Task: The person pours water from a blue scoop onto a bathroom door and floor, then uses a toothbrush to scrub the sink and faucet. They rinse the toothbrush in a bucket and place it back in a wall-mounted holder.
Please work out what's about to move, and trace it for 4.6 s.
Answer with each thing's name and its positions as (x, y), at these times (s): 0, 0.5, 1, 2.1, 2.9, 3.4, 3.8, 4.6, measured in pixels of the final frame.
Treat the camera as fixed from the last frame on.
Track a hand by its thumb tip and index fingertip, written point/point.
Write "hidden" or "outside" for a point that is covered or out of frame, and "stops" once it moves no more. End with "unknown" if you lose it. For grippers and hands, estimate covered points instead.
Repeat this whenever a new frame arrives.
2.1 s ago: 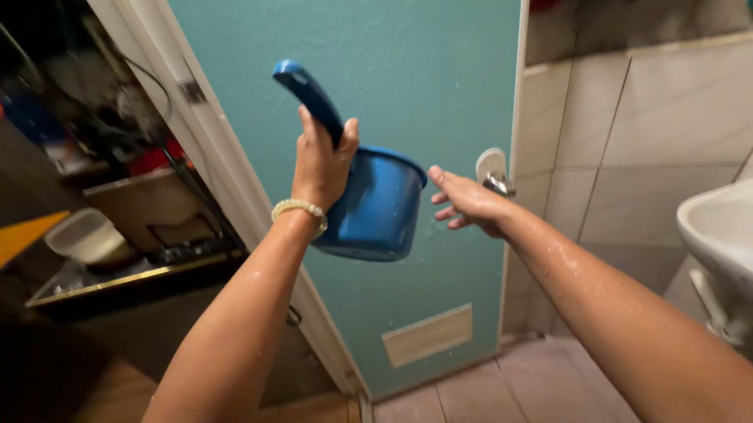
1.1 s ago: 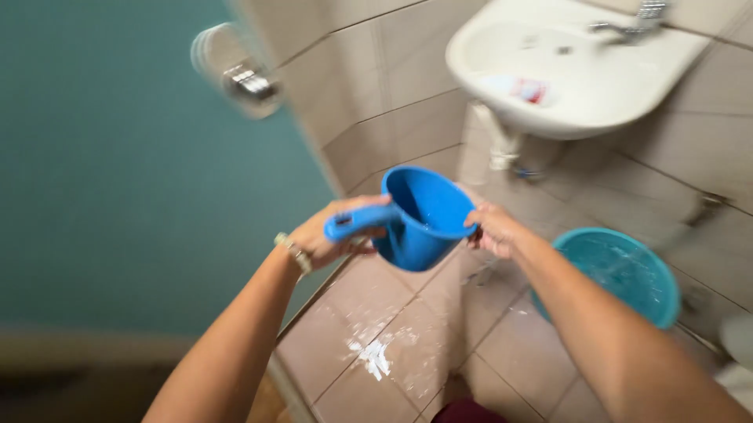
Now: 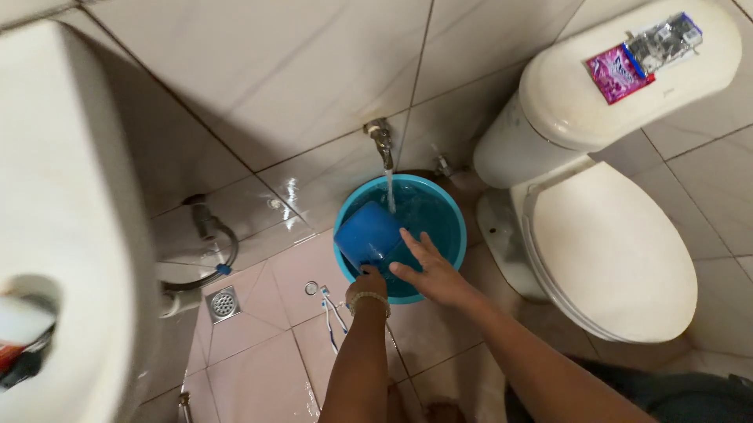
blue plastic water scoop: (367, 235) (377, 249) (380, 312) hidden hidden hidden hidden hidden
left hand: (379, 284)/(360, 265) (381, 286)/(379, 287) outside unknown
right hand: (391, 267)/(404, 229) (397, 280)/(408, 241) (418, 272)/(416, 255) unknown

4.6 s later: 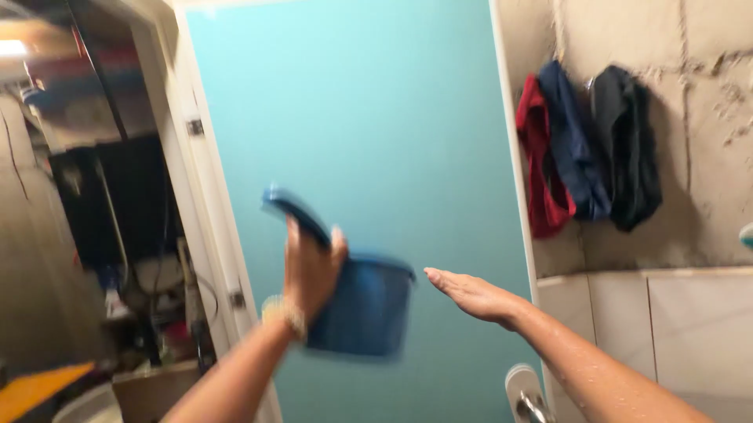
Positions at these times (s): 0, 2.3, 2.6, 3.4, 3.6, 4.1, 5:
blue plastic water scoop: (359, 305) hidden outside outside outside outside hidden
right hand: (434, 275)/(430, 274) outside outside outside outside unknown

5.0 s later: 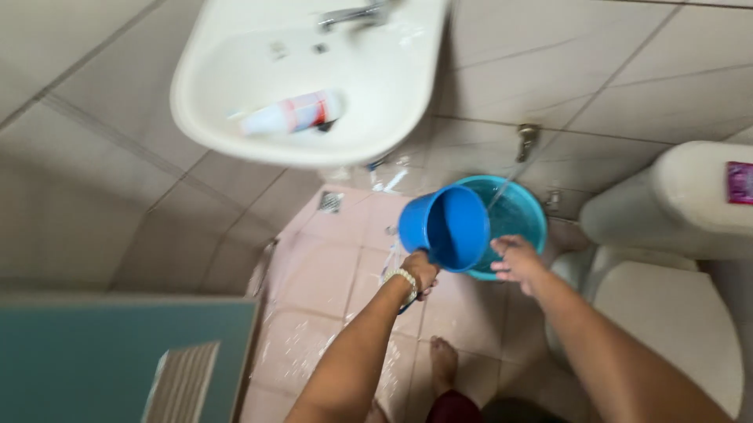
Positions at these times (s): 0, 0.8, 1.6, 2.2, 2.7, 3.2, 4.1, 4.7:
blue plastic water scoop: (445, 228) (442, 227) (375, 260) outside hidden hidden hidden outside
left hand: (438, 266)/(432, 263) (449, 253)/(439, 248) (347, 313)/(335, 279) outside unknown
right hand: (494, 242)/(498, 241) (489, 253)/(489, 256) (421, 255)/(410, 245) outside/(68, 364) outside outside outside outside

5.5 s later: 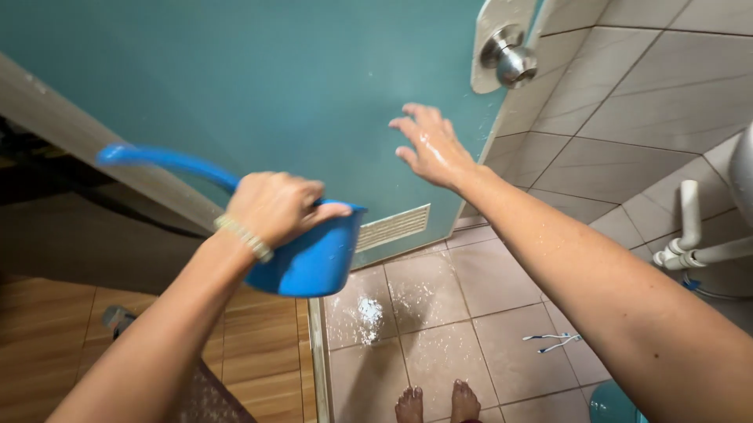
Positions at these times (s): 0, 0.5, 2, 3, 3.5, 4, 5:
blue plastic water scoop: (308, 249) (370, 170) outside hidden hidden hidden (393, 354)
teal bathroom door: (288, 88) (267, 74) hidden (630, 201) (587, 247) (486, 311) outside
left hand: (348, 210)/(305, 210) (409, 154)/(361, 160) unknown
right hand: (401, 157)/(393, 127) (450, 113)/(446, 85) (572, 81)/outside outside outside (476, 189)/(492, 154) (327, 376)/(315, 326)

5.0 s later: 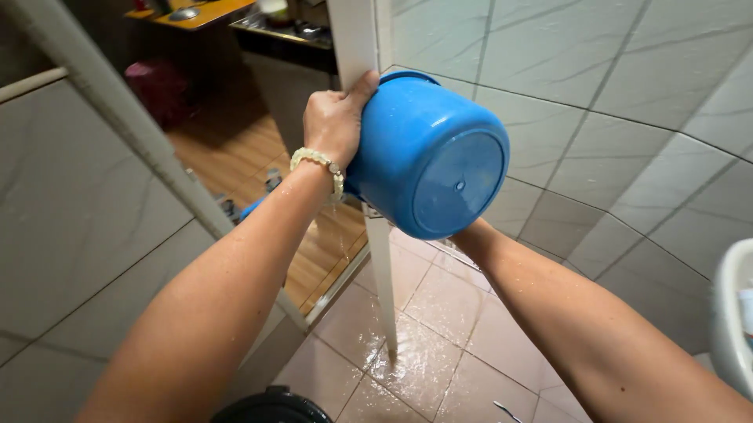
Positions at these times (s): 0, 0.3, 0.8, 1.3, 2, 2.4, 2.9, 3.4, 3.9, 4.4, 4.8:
blue plastic water scoop: (426, 155) (307, 178) (111, 294) (70, 350) outside outside outside outside outside outside outside
teal bathroom door: (371, 176) (268, 102) (140, 172) outside stops
left hand: (373, 74)/(357, 118) (224, 130)/(227, 169) outside/(12, 321) outside outside outside outside outside outside outside outside
right hand: (392, 209)/(392, 182) (319, 262)/(304, 239) (176, 277)/(136, 246) (108, 294)/(94, 283) outside outside outside outside outside outside outside

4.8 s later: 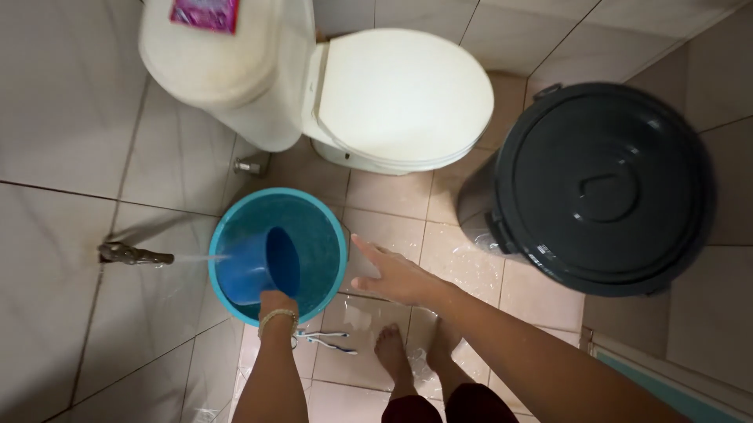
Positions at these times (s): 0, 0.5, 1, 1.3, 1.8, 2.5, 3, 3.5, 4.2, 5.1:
blue plastic water scoop: (258, 267) (305, 262) (353, 217) (398, 190) (394, 213) (356, 271) (350, 281) (361, 271) (378, 252) (543, 203)
pair of blue-and-white toothbrushes: (325, 341) (325, 341) (325, 341) (325, 341) (325, 341) (325, 341) (325, 341) (294, 276) (344, 298) (424, 237)
left hand: (281, 301)/(275, 300) (317, 291)/(312, 295) (338, 284)/(349, 279) (365, 264)/(380, 267) (372, 267)/(387, 269) (326, 287)/(337, 290) (323, 298)/(328, 304) (327, 285)/(330, 290) (348, 293)/(348, 293) (421, 267)/(419, 274)
right hand: (355, 285)/(357, 235) (354, 291)/(370, 260) (367, 255)/(365, 259) (403, 238)/(401, 237) (414, 245)/(412, 245) (380, 278)/(375, 276) (369, 284)/(364, 283) (376, 284)/(371, 281) (393, 273)/(385, 278) (551, 241)/(541, 249)

